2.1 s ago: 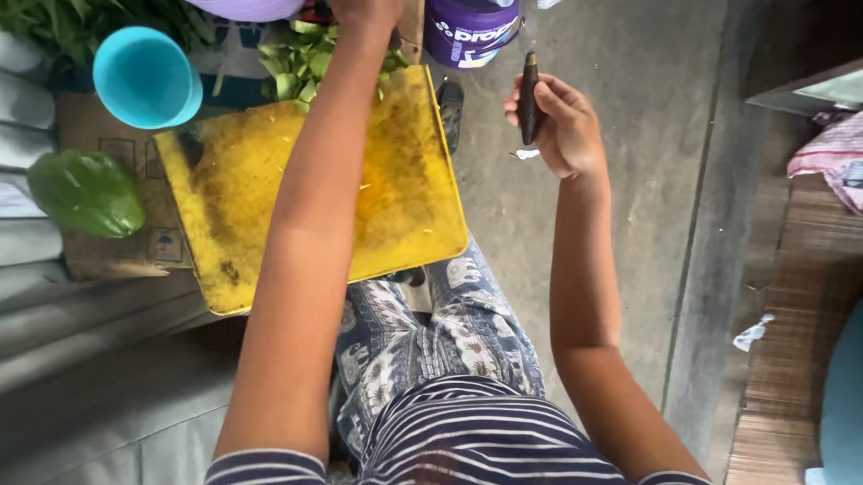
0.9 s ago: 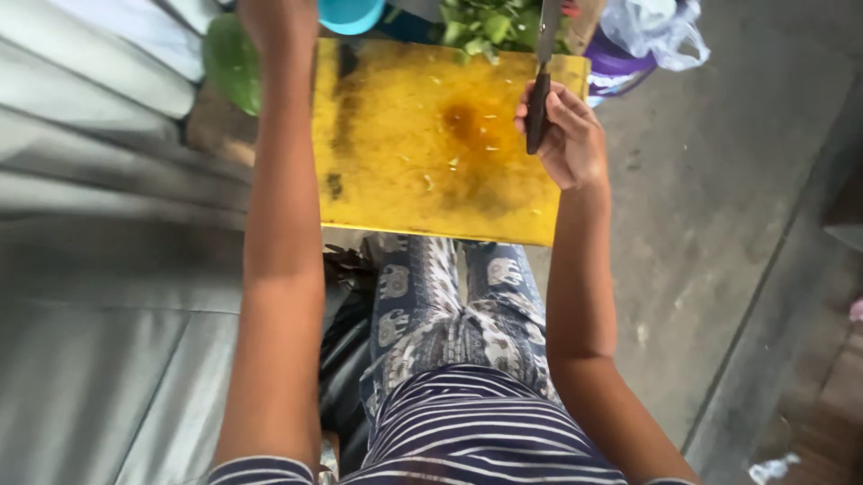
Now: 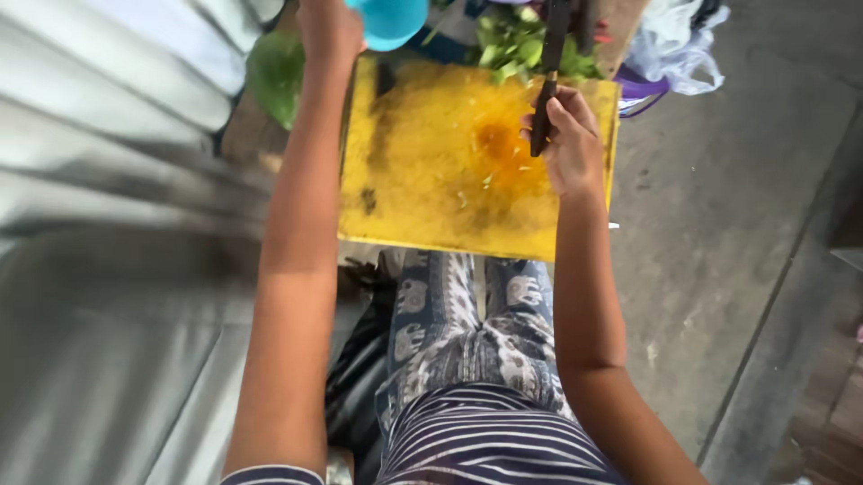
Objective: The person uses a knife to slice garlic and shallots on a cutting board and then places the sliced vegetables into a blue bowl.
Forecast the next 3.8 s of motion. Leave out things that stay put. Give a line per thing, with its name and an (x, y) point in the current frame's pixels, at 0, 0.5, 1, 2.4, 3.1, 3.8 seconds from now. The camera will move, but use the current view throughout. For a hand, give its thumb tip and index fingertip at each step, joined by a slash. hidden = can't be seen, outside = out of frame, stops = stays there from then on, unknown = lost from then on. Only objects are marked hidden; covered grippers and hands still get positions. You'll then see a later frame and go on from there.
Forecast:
knife with dark brown handle and brass collar: (553, 65) (613, 10) (652, 51) (524, 152) (526, 156) (516, 140)
left hand: (351, 4)/(339, 7) outside unknown
right hand: (556, 98)/(549, 90) (612, 54)/(604, 47) (639, 90)/(635, 82) (530, 179)/(531, 163) (532, 180)/(534, 166) (515, 170)/(519, 155)

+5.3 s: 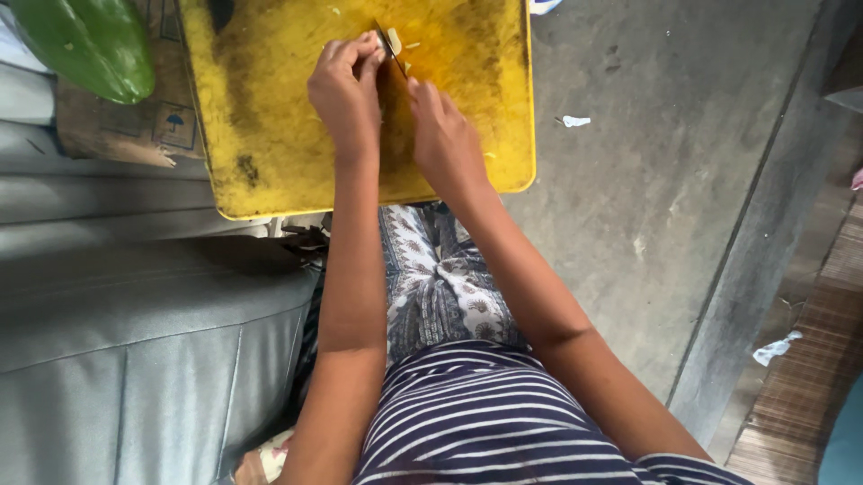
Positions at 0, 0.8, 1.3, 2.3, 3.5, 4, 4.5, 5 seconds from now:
knife with dark brown handle and brass collar: (403, 74) (410, 65) (404, 63) (410, 66) (399, 61) (406, 68) (395, 51) (427, 68)
peeled garlic clove: (380, 43) (376, 31) (374, 24) (378, 18) (378, 24) (376, 25) (380, 24) (376, 8)
left hand: (376, 47)/(368, 39) (370, 32)/(365, 26) (367, 27)/(363, 19) (373, 28)/(366, 22) (372, 26)/(365, 21) (366, 26)/(365, 21) (369, 25)/(362, 23) (388, 37)/(378, 16)
right hand: (416, 104)/(416, 86) (424, 99)/(423, 79) (418, 97)/(413, 73) (422, 105)/(420, 81) (415, 105)/(407, 66) (420, 101)/(419, 80) (411, 91)/(405, 63) (442, 91)/(441, 78)

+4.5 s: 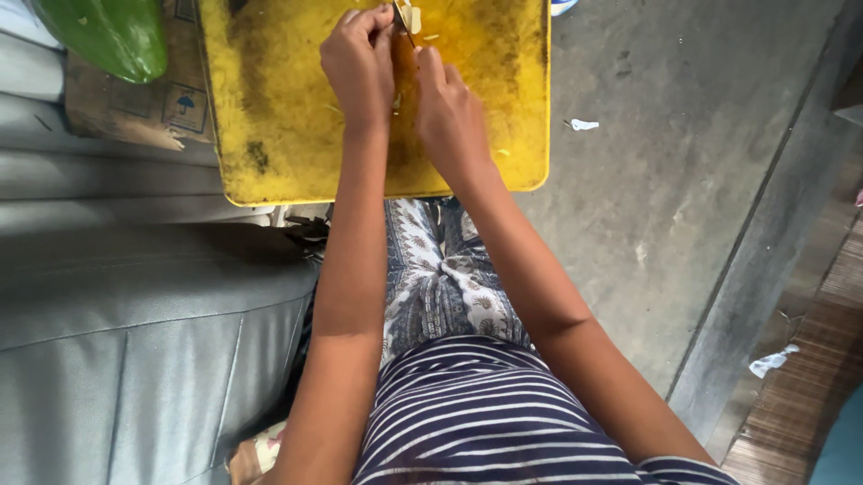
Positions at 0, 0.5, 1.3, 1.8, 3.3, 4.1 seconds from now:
knife with dark brown handle and brass collar: (413, 44) (445, 63) (442, 53) (409, 64) (422, 75) (471, 88)
left hand: (387, 17)/(381, 15) (406, 30)/(397, 9) (391, 30)/(383, 9) (374, 27)/(377, 13) (379, 25)/(374, 19) (416, 15)/outside
right hand: (427, 86)/(422, 57) (459, 87)/(458, 74) (449, 84)/(451, 62) (423, 114)/(417, 74) (437, 117)/(432, 86) (486, 121)/(495, 102)

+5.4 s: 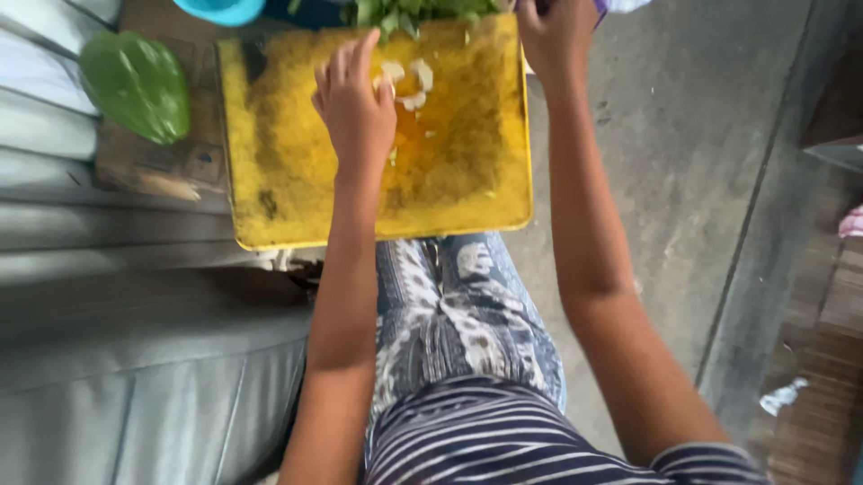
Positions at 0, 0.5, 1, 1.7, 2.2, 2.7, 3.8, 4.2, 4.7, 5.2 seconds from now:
thin knife with black handle: hidden hidden (505, 15) (410, 125) (399, 106) (416, 127) (415, 127) (403, 119) (420, 130) (401, 120)
left hand: (385, 78)/(374, 37) (366, 95)/(350, 59) (370, 93)/(357, 67) (380, 87)/(380, 77) (379, 88)/(381, 79) (382, 87)/(381, 82) (378, 89)/(381, 82) (376, 92)/(381, 86) (382, 89)/(383, 90) (376, 95)/(379, 88)

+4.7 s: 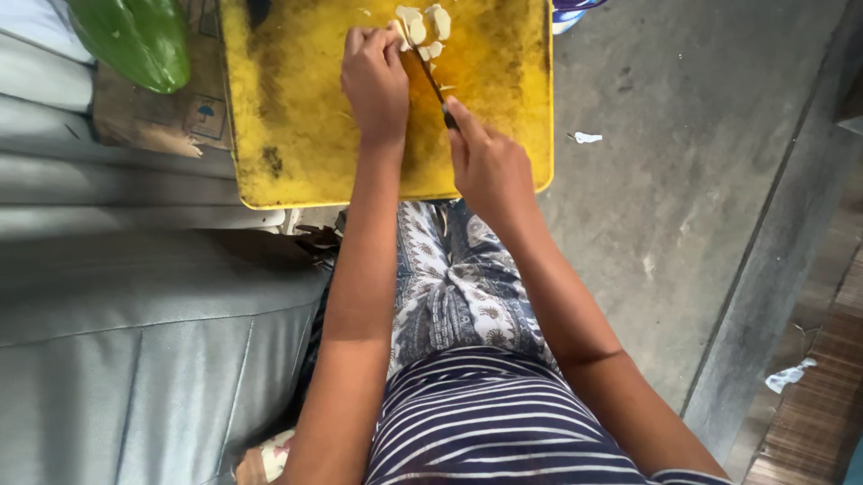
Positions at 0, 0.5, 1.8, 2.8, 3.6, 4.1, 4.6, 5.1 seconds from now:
thin knife with black handle: (433, 81) (413, 69) (456, 67) (420, 64) (432, 75) (418, 62) (427, 80) (419, 62)
peeled garlic clove: (399, 34) (399, 33) (422, 28) stops
left hand: (392, 35)/(393, 38) (386, 42)/(389, 34) (389, 7)/(381, 2) (390, 26)/(388, 19) (393, 32)/(388, 38) stops
right hand: (455, 135)/(451, 105) (424, 132)/(427, 91) (473, 123)/(475, 91) (438, 115)/(434, 79) (456, 134)/(450, 102) (436, 117)/(431, 81) (449, 145)/(446, 113) (439, 121)/(435, 87)

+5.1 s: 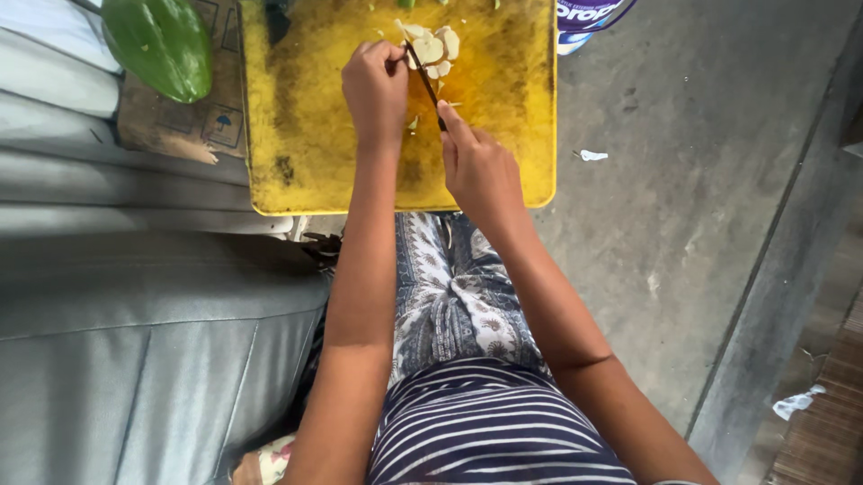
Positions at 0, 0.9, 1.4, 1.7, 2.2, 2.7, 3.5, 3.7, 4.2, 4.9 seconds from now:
thin knife with black handle: (426, 84) (430, 98) (431, 97) (452, 97) (453, 89) (423, 93) (412, 86) (413, 94) (409, 81) (415, 99)
peeled garlic clove: (429, 50) (429, 50) (429, 50) (429, 50) (449, 45) stops
left hand: (400, 56)/(396, 54) (402, 54)/(396, 59) (402, 54)/(401, 53) (414, 56)/(406, 44) (414, 52)/(402, 51) (392, 57)/(390, 58) (390, 66)/(386, 59) (390, 67)/(386, 61) (385, 66)/(384, 63) (387, 59)/(382, 64)
right hand: (444, 138)/(441, 107) (448, 156)/(446, 124) (450, 147)/(448, 114) (472, 152)/(470, 122) (465, 142)/(466, 109) (434, 141)/(437, 108) (433, 147)/(427, 106) (429, 147)/(429, 111) (424, 132)/(420, 98) (430, 155)/(426, 122)

